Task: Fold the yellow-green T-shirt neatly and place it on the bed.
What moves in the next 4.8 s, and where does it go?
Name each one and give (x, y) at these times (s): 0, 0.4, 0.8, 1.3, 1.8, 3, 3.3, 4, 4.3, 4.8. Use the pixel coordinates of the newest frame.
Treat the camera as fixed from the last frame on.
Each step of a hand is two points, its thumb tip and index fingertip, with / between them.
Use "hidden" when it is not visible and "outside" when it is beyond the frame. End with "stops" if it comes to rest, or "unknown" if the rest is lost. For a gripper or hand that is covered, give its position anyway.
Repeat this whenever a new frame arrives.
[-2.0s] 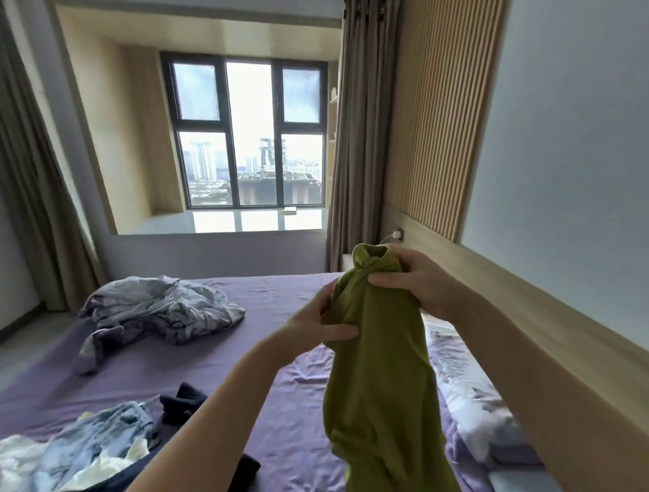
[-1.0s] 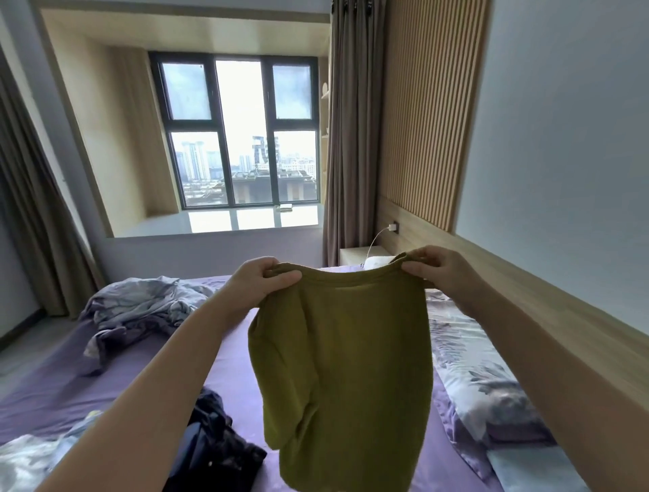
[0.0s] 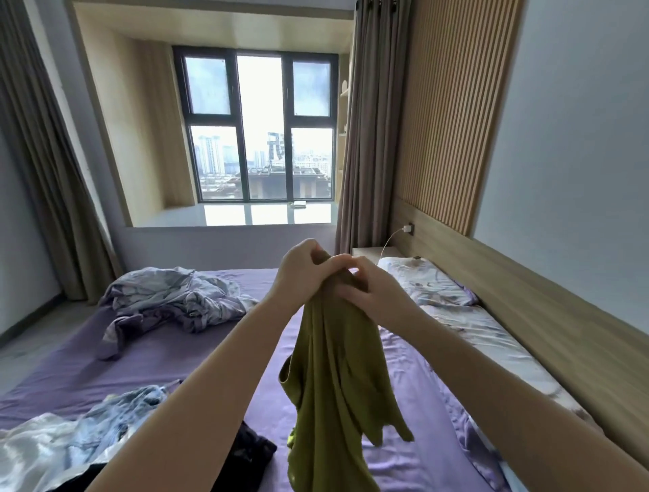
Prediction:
yellow-green T-shirt: (335, 385) (367, 372) (363, 379) (334, 363) (351, 361) (344, 380) (337, 389) (365, 426) (363, 432) (364, 421)
left hand: (351, 253)/(329, 260) (334, 356)/(338, 352) (324, 337)/(317, 331) (282, 303)/(300, 291) (304, 251)/(306, 254) (316, 279)/(317, 285) (330, 348)/(324, 336) (314, 359)/(321, 359) (341, 363)/(341, 359) (309, 309)/(324, 321)
right hand: (333, 283)/(333, 267) (388, 237)/(378, 239) (403, 266)/(398, 261) (426, 256)/(411, 250) (389, 240)/(378, 243) (326, 306)/(338, 312) (338, 300)/(333, 305) (359, 330)/(360, 336) (348, 336)/(346, 341) (358, 344)/(356, 328)

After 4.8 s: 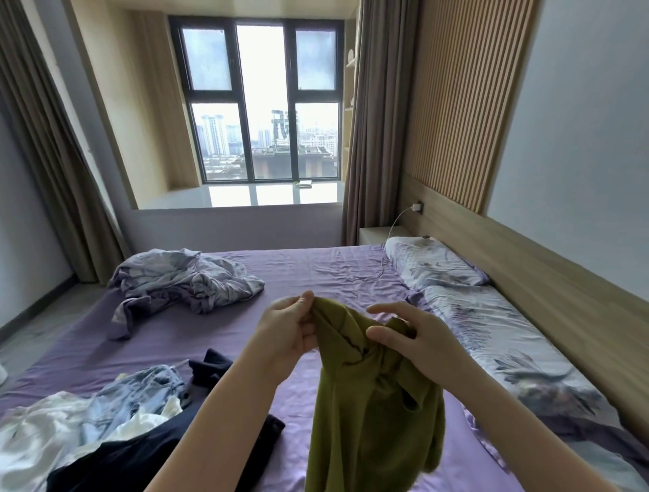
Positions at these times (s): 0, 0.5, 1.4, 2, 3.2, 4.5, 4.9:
yellow-green T-shirt: (373, 411) (374, 417) (383, 400) (358, 404) (376, 406) (342, 386) (349, 388)
left hand: (314, 291)/(329, 305) (362, 342)/(355, 335) (358, 306)/(347, 310) (304, 281)/(308, 297) (319, 339)/(317, 340) (258, 254)/(263, 258) (278, 292)/(273, 293)
right hand: (367, 330)/(364, 313) (365, 317)/(358, 322) (383, 298)/(373, 313) (355, 342)/(347, 342) (381, 287)/(403, 312) (437, 287)/(449, 299) (478, 302)/(466, 295)

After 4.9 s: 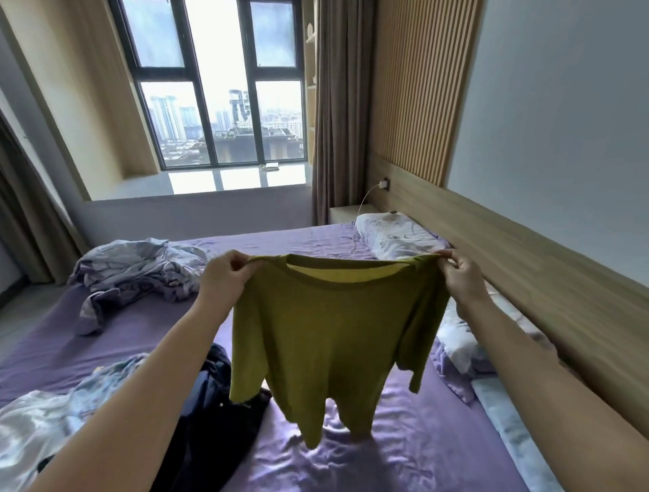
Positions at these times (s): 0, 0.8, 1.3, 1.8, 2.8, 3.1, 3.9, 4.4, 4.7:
yellow-green T-shirt: (333, 340) (372, 425) (365, 454) (354, 398) (345, 394) (344, 393) (350, 406) (344, 397) (343, 397)
left hand: (261, 260)/(256, 262) (320, 344)/(314, 349) (303, 403)/(303, 404) (293, 347)/(294, 346) (399, 364)/(391, 352) (403, 374)/(390, 347) (284, 385)/(273, 371) (291, 389)/(288, 387) (282, 386)/(279, 386)
right hand: (440, 256)/(430, 251) (418, 321)/(424, 332) (401, 389)/(402, 392) (381, 330)/(380, 330) (437, 369)/(442, 367) (424, 381)/(417, 368) (299, 359)/(293, 354) (291, 362)/(285, 364) (282, 372)/(279, 373)

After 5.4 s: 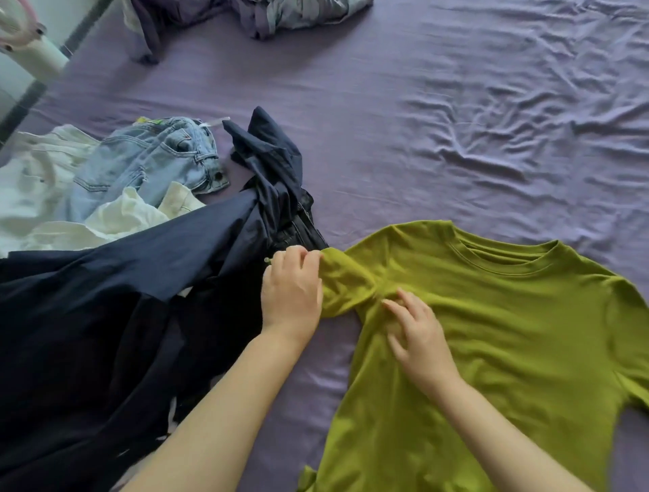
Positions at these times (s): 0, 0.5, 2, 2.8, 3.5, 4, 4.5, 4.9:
yellow-green T-shirt: (482, 375) (482, 405) outside outside (486, 464) (486, 409) (511, 410) (476, 406)
left hand: (316, 279)/(316, 256) (354, 482)/(344, 479) outside outside outside (620, 403)/(613, 371) (551, 348)/(557, 351) (386, 332)/(373, 328)
right hand: (390, 338)/(385, 304) outside/(492, 484) outside outside outside outside (644, 345)/outside (526, 359)/(543, 328)

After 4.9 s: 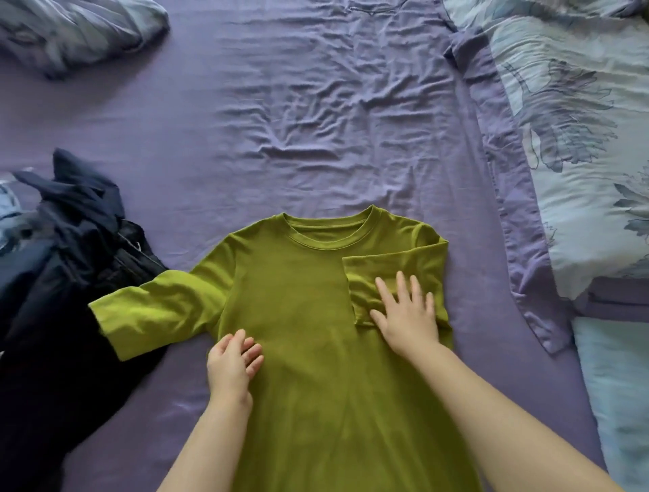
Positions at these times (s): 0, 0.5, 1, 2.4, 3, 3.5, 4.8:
yellow-green T-shirt: (340, 365) (341, 360) (310, 372) (342, 384) (344, 404) (344, 379) (331, 293)
left hand: (242, 331)/(237, 332) (141, 330)/(135, 343) (141, 353)/(134, 353) (232, 379)/(216, 360) outside (232, 436)/(228, 408) (238, 247)/(241, 246)
right hand: (370, 307)/(379, 276) (208, 307)/(211, 282) (83, 331)/(104, 313) (305, 386)/(299, 356) outside outside (339, 243)/(339, 232)

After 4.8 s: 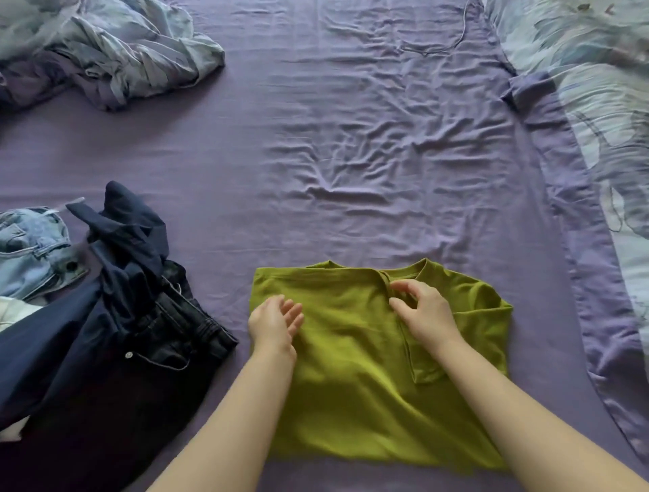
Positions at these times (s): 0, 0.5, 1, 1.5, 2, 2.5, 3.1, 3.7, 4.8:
yellow-green T-shirt: (380, 360) (371, 368) (370, 363) (361, 363) (314, 356) (317, 360) (313, 359) (315, 360) (515, 302)
left hand: (281, 298)/(283, 296) (392, 359)/(391, 342) (463, 333)/(453, 312) (400, 297)/(425, 293) (262, 335)/(263, 327) (292, 348)/(272, 332) (274, 316)/(263, 297) (285, 346)/(256, 341) (496, 333)/(462, 319)
right hand: (391, 302)/(389, 288) (437, 371)/(426, 353) (499, 314)/(508, 308) (415, 341)/(435, 287) (265, 374)/(265, 317) (362, 361)/(351, 341) (358, 350)/(371, 325) (333, 358)/(362, 336) (556, 356)/(580, 322)

